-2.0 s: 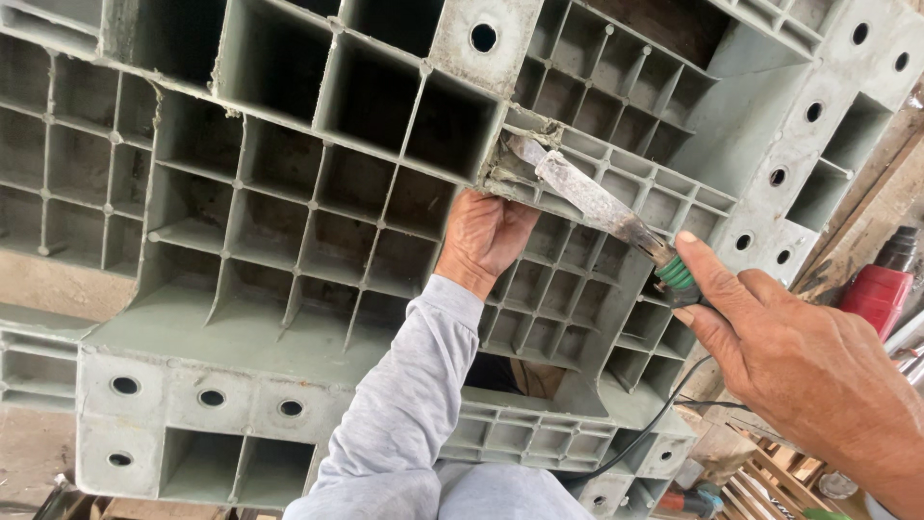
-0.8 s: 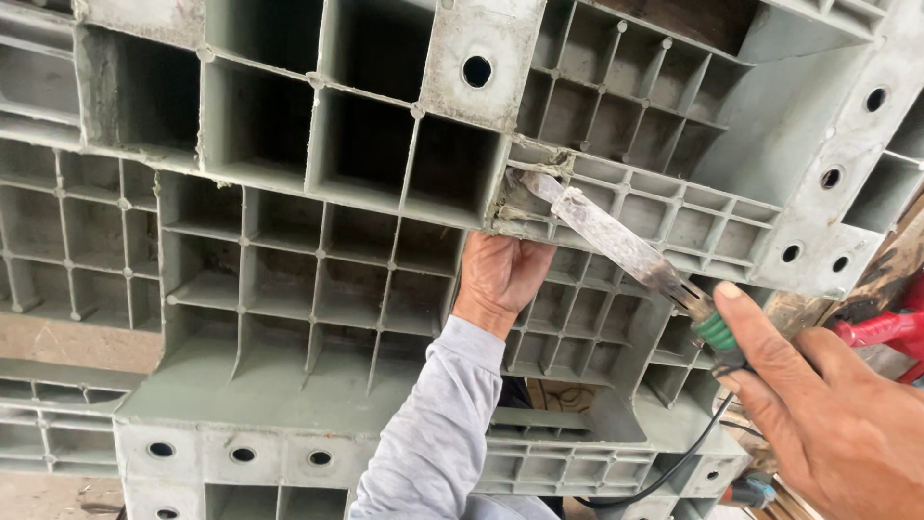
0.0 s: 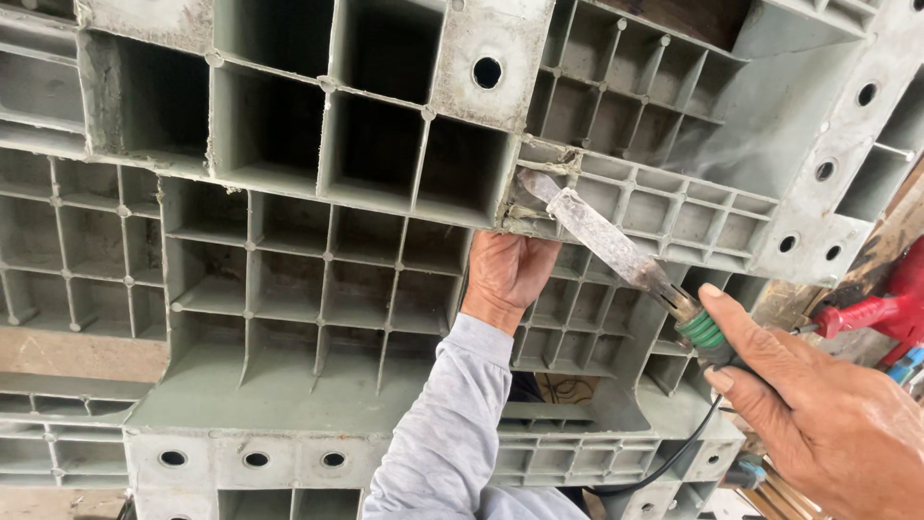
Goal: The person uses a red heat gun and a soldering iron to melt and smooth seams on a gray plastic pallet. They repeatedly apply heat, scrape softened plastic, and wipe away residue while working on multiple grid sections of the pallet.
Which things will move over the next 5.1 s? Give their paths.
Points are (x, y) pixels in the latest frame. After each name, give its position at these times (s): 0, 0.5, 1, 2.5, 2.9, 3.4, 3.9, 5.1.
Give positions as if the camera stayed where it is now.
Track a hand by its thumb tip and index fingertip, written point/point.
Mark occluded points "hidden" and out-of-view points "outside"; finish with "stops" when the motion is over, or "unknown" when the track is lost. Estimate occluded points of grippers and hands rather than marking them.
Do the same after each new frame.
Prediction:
soldering iron with green and black handle: (664, 289) (689, 271) (687, 266) (672, 289) (686, 271) (700, 247) (702, 219) (700, 241)
right hand: (718, 380)/(712, 285) (754, 351)/(740, 268) (758, 350)/(734, 271) (722, 373)/(723, 289) (752, 348)/(733, 264) (791, 312)/(754, 231) (801, 279)/(754, 201) (792, 299)/(759, 224)

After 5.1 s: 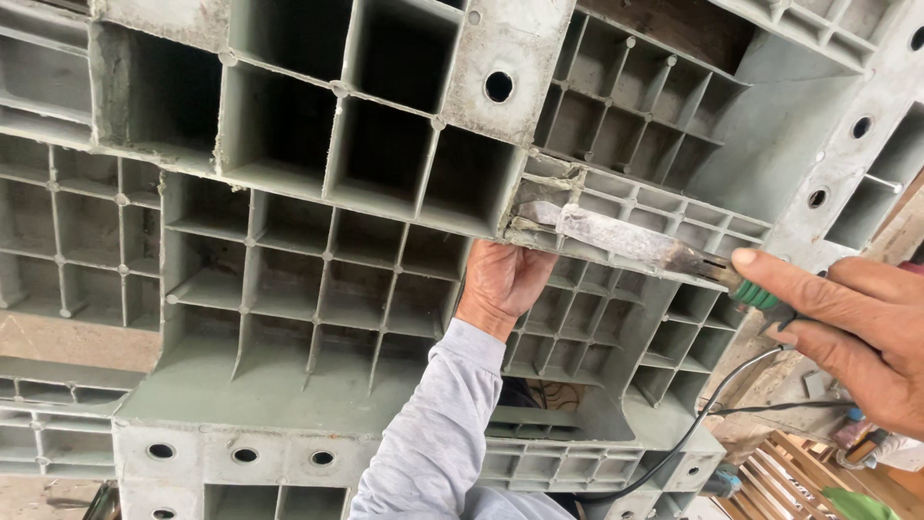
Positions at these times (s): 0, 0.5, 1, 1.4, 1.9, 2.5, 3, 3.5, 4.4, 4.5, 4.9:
soldering iron with green and black handle: (699, 264) (696, 281) (693, 278) (709, 278) (655, 306) (740, 298) (729, 279) (722, 284) (752, 282) (759, 281) (755, 287)
small wad of gray rag: hidden hidden hidden hidden hidden (550, 148) (565, 159) (566, 156) (558, 143) (571, 152) (570, 158)
left hand: (515, 201)/(532, 186) (514, 205)/(533, 188) (511, 201)/(529, 187) (512, 202)/(530, 187) (511, 202)/(530, 185) (505, 182)/(534, 166) (520, 185)/(555, 170) (521, 184)/(551, 169) (518, 175)/(544, 163) (525, 180)/(546, 167) (519, 189)/(548, 166)
right hand: (784, 328)/(758, 253) (782, 348)/(750, 282) (773, 349)/(740, 281) (789, 350)/(766, 272) (696, 400)/(704, 315) (793, 380)/(801, 308) (793, 358)/(785, 281) (793, 372)/(771, 302) (808, 373)/(814, 298) (817, 373)/(815, 295) (817, 379)/(812, 300)

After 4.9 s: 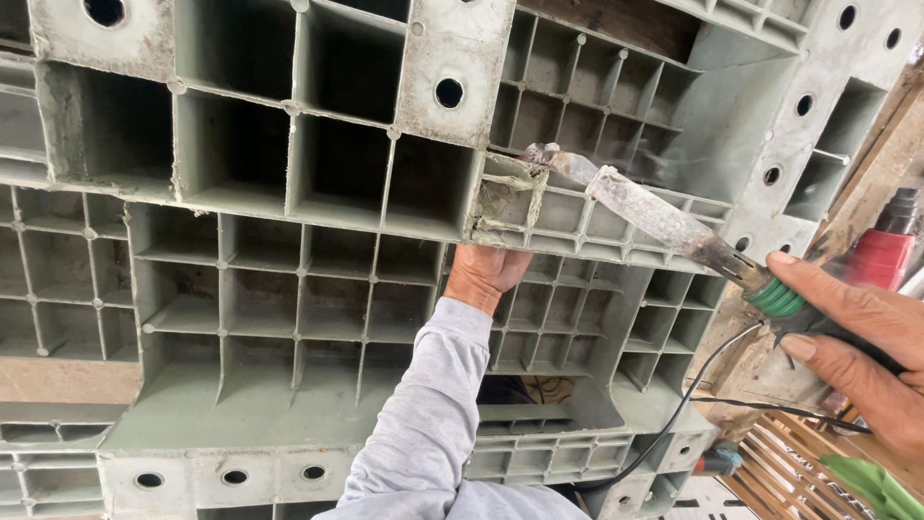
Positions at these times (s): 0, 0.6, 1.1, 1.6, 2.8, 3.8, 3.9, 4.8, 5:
soldering iron with green and black handle: (729, 261) (691, 261) (683, 265) (686, 265) (696, 258) (694, 251) (696, 247) (717, 236) (710, 232)
right hand: (797, 344)/(784, 268) (745, 332)/(742, 259) (749, 355)/(736, 270) (752, 354)/(730, 274) (757, 335)/(744, 259) (753, 365)/(739, 256) (745, 390)/(743, 258) (812, 305)/(782, 234) (807, 299)/(771, 242)

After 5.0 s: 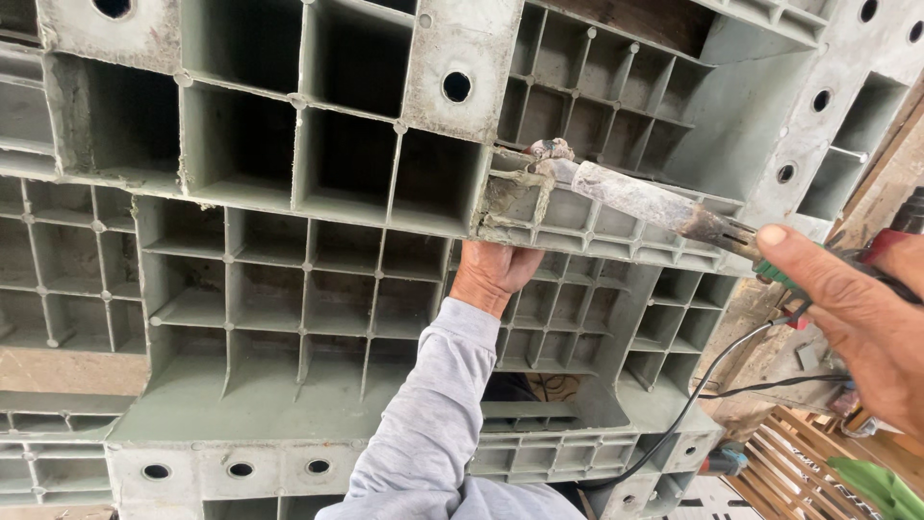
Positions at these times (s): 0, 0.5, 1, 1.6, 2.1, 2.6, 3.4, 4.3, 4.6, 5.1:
soldering iron with green and black handle: (720, 231) (711, 247) (726, 247) (741, 256) (720, 257) (716, 255) (682, 261) (772, 311) (762, 318) (753, 355)
small wad of gray rag: (552, 149) (551, 150) (547, 146) (546, 146) (544, 143) (543, 141) (565, 147) (545, 155) (529, 189) (492, 268)
left hand: (495, 173)/(529, 152) (499, 172)/(532, 153) (501, 180)/(531, 163) (504, 176)/(528, 158) (499, 178)/(525, 161) (517, 173)/(534, 152) (507, 174)/(539, 159) (505, 138)/(538, 150) (515, 200)/(534, 186) (521, 286)/(513, 232)
right hand: (820, 301)/(784, 242) (792, 326)/(778, 251) (805, 332)/(791, 256) (795, 342)/(798, 269) (775, 340)/(777, 266) (773, 338)/(769, 259) (734, 345)/(732, 266) (807, 406)/(817, 337) (783, 418)/(793, 343) (763, 448)/(768, 367)

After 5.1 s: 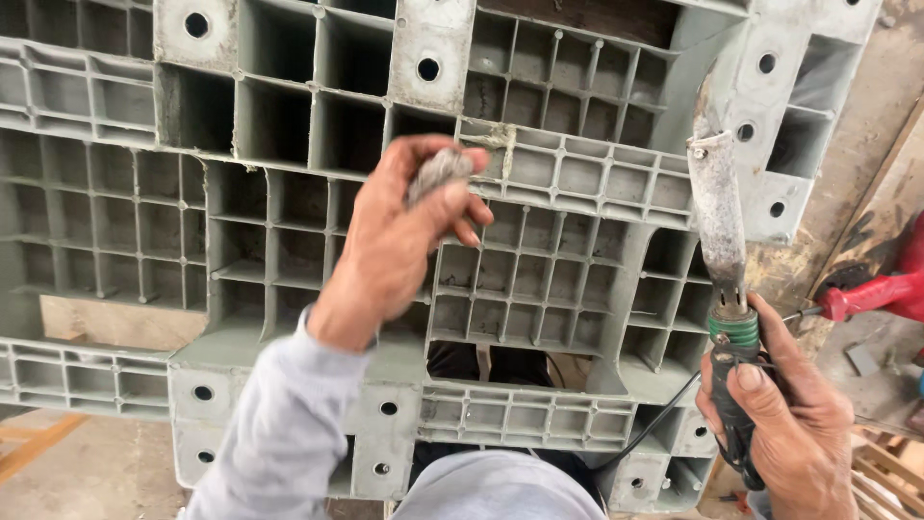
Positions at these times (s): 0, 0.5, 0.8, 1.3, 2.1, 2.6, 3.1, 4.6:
soldering iron with green and black handle: (731, 286) (704, 306) (700, 305) (687, 298) (616, 270) (617, 241) (641, 253) (616, 187)
small wad of gray rag: (439, 175) (518, 131) (516, 122) (512, 104) (493, 149) (460, 116) hidden (424, 64)
left hand: (459, 184)/(459, 151) (524, 127)/(492, 129) (508, 121)/(488, 131) (518, 116)/(518, 108) (486, 147)/(482, 138) (458, 122)/(455, 109) (475, 152)/(482, 147) (432, 72)/(427, 47)
right hand: (743, 375)/(753, 302) (718, 383)/(722, 319) (713, 376)/(717, 316) (700, 373)/(705, 314) (631, 346)/(643, 287) (660, 317)/(660, 248) (672, 330)/(682, 265) (706, 230)/(668, 187)

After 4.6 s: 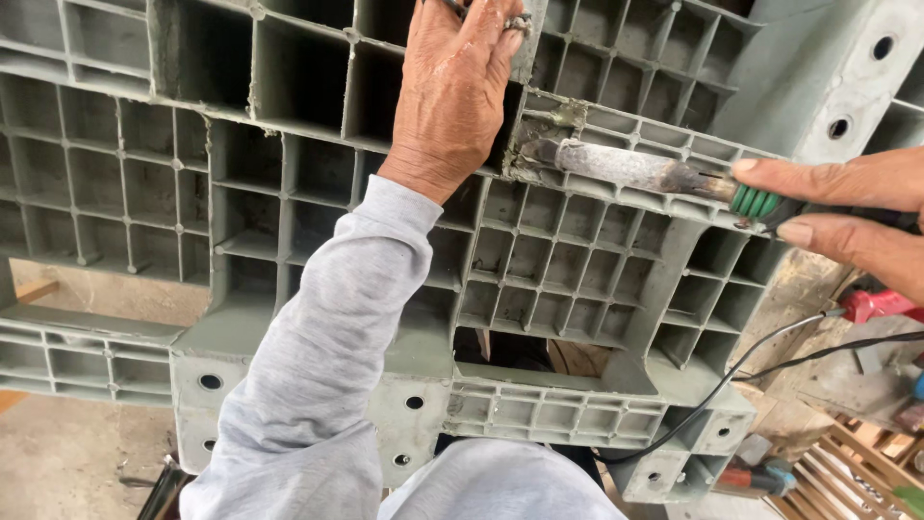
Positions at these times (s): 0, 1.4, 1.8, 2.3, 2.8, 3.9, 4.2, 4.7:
soldering iron with green and black handle: (699, 182) (668, 221) (668, 223) (684, 232) (676, 219) (667, 241) (667, 222) (675, 206)
small wad of gray rag: (515, 23) (513, 16) (518, 21) (523, 22) (515, 16) (512, 21) (438, 70) (494, 355)
left hand: (523, 34)/(523, 2) (517, 27)/outside (521, 29)/outside (525, 28)/(518, 5) (518, 27)/outside (512, 27)/outside (445, 82)/(442, 59) (491, 361)/(487, 342)
right hand: (800, 241)/(761, 189) (724, 291)/(706, 217) (722, 306)/(718, 226) (746, 315)/(736, 239) (747, 290)/(728, 236) (726, 304)/(712, 240) (736, 301)/(705, 220) (751, 251)/(714, 199)

